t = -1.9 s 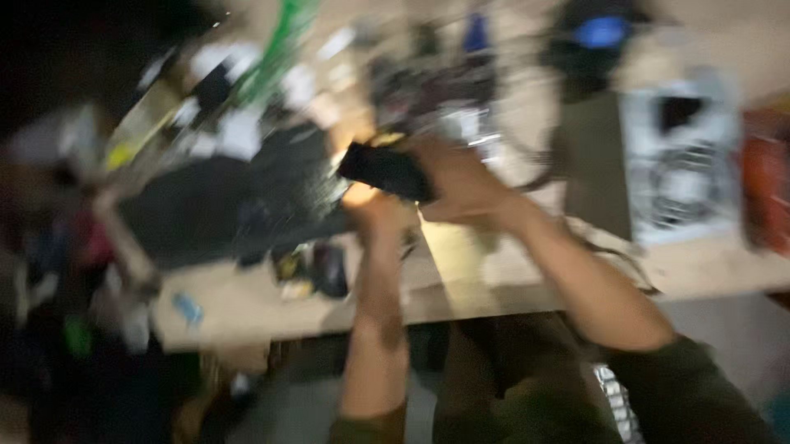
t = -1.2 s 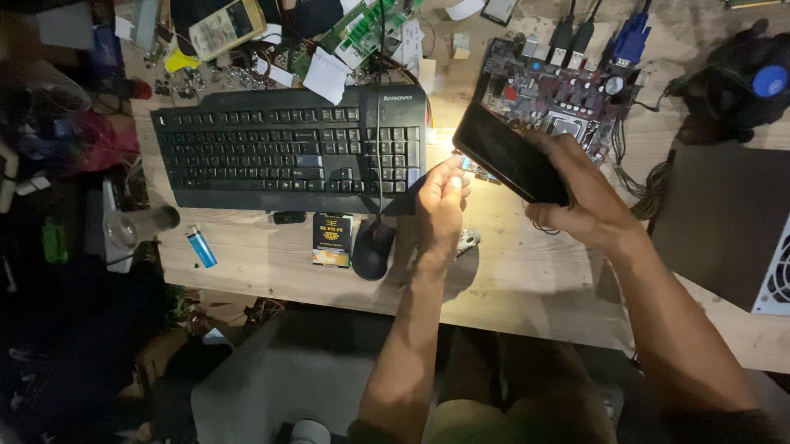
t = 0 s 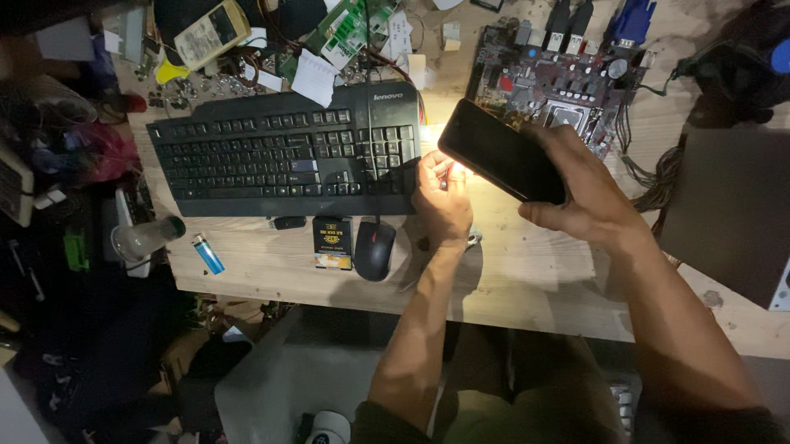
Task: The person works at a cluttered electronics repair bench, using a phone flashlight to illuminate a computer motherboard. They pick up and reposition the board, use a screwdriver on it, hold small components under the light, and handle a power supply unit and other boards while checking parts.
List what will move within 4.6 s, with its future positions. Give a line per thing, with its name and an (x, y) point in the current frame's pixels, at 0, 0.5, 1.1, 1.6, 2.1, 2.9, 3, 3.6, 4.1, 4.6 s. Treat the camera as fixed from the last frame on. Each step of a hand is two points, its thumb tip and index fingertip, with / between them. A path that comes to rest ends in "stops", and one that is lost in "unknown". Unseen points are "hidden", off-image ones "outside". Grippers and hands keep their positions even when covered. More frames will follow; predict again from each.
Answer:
left hand: (458, 162)/(448, 153) (458, 160)/(449, 153) (461, 162)/(454, 160) (470, 168)/(460, 164) (453, 168)/(451, 157) (459, 160)/(453, 158) (460, 160)/(453, 158) (459, 162)/(451, 153) (461, 165)/(450, 156) (461, 162)/(452, 164)

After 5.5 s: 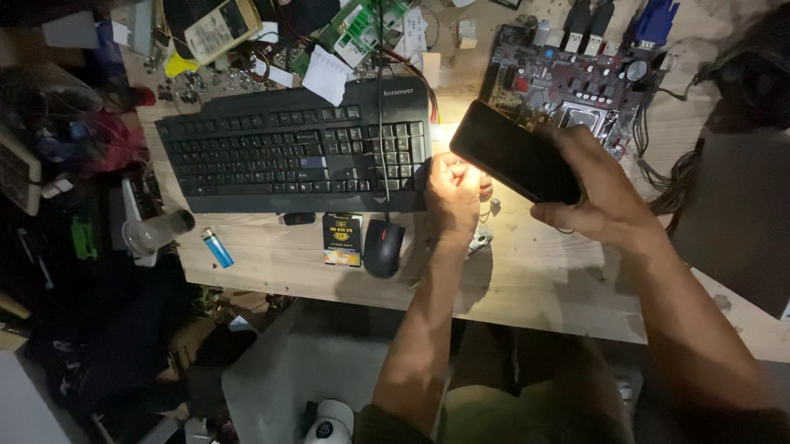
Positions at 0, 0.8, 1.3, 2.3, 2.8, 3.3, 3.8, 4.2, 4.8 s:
right hand: (539, 217)/(541, 129) (535, 218)/(540, 129) (538, 214)/(539, 126) (546, 215)/(544, 127) (553, 215)/(548, 128) (555, 214)/(548, 125) (551, 214)/(546, 125) stops

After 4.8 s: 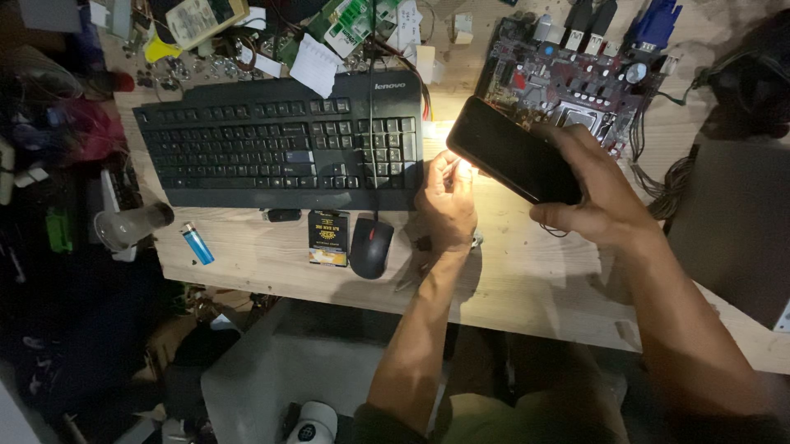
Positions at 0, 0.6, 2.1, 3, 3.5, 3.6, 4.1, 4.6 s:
black smartphone with flashlight: (513, 152) (512, 152) (553, 274) (551, 275) (559, 281) (563, 295) (579, 186) (573, 195)
red and white screwdriver: (476, 242) (476, 242) (476, 242) (458, 259) (423, 244) (397, 215) (412, 161) (418, 170)
left hand: (465, 161)/(459, 151) (475, 170)/(468, 164) (634, 303)/(661, 271) (432, 278)/(433, 246) (443, 272)/(438, 258) (447, 244)/(441, 236) (475, 167)/(468, 159) (476, 178)/(469, 170)
right hand: (540, 222)/(540, 128) (536, 222)/(537, 128) outside (536, 322)/(584, 279) (544, 321)/(604, 288) (545, 336)/(599, 282) (571, 268)/(591, 184) (563, 270)/(591, 191)

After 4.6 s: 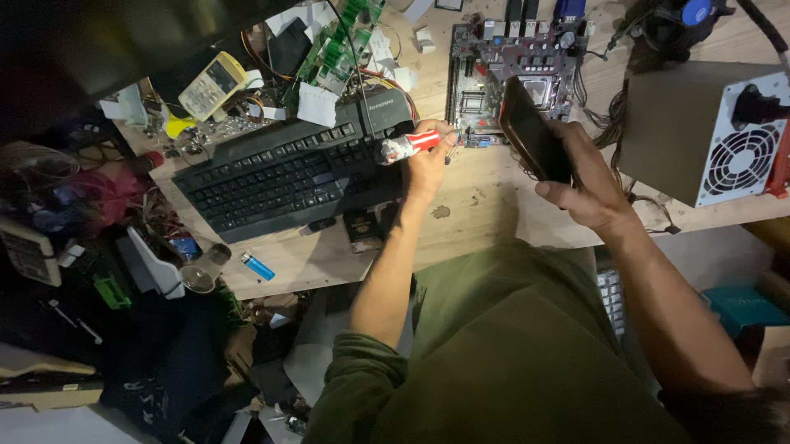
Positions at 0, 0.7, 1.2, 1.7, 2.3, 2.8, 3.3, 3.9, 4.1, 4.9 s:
black smartphone with flashlight: (535, 132) (552, 144) (577, 164) (607, 198) outside outside (669, 200) (616, 179) (625, 179) (691, 222)
red and white screwdriver: (410, 146) (410, 144) (412, 148) (407, 156) (408, 159) (417, 162) (406, 147) (416, 151) (417, 149) (418, 169)
left hand: (456, 133)/(448, 128) (452, 133)/(446, 130) (449, 133)/(441, 129) (440, 134)/(431, 129) (425, 136)/(418, 133) (427, 140)/(418, 140) (439, 120)/(430, 116) (451, 125)/(444, 122) (451, 124)/(444, 120) (430, 141)/(421, 136)
right hand: (540, 192)/(548, 124) (541, 200)/(552, 129) (543, 209)/(555, 144) (553, 232)/(572, 162) (666, 261)/(719, 218) (704, 259)/(751, 210) (617, 234)/(637, 145) (605, 212)/(615, 122) (607, 213)/(624, 123) (615, 257)/(636, 177)

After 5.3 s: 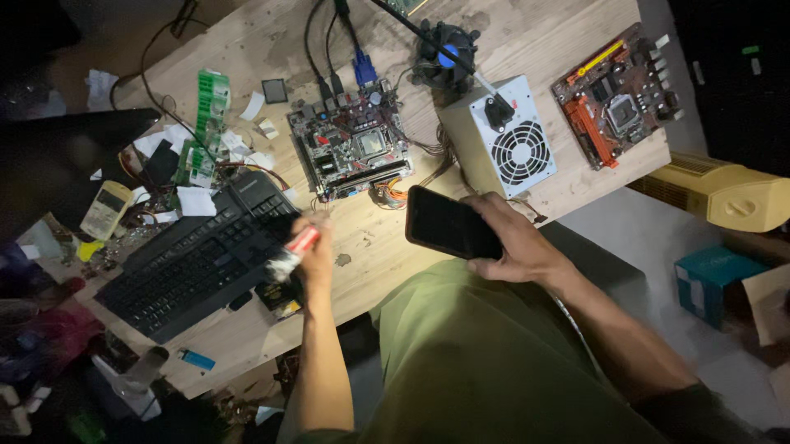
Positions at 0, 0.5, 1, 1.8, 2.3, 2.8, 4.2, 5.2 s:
black smartphone with flashlight: (452, 224) (448, 231) (423, 218) (412, 220) stops
red and white screwdriver: (295, 250) (378, 243) (370, 245) stops
left hand: (329, 222)/(324, 221) (370, 262)/(369, 260) (364, 255)/(346, 235) (508, 109)/(485, 57) (478, 115)/(455, 65) (496, 130)/(467, 86) (511, 111)/(487, 64) (506, 107)/(482, 61)
right hand: (473, 266)/(468, 197) (476, 257)/(474, 205) (448, 227)/(452, 179) (502, 46)/(507, 23) (476, 72)/(475, 55) (493, 90)/(492, 71) (501, 76)/(501, 65) (497, 70)/(497, 58)

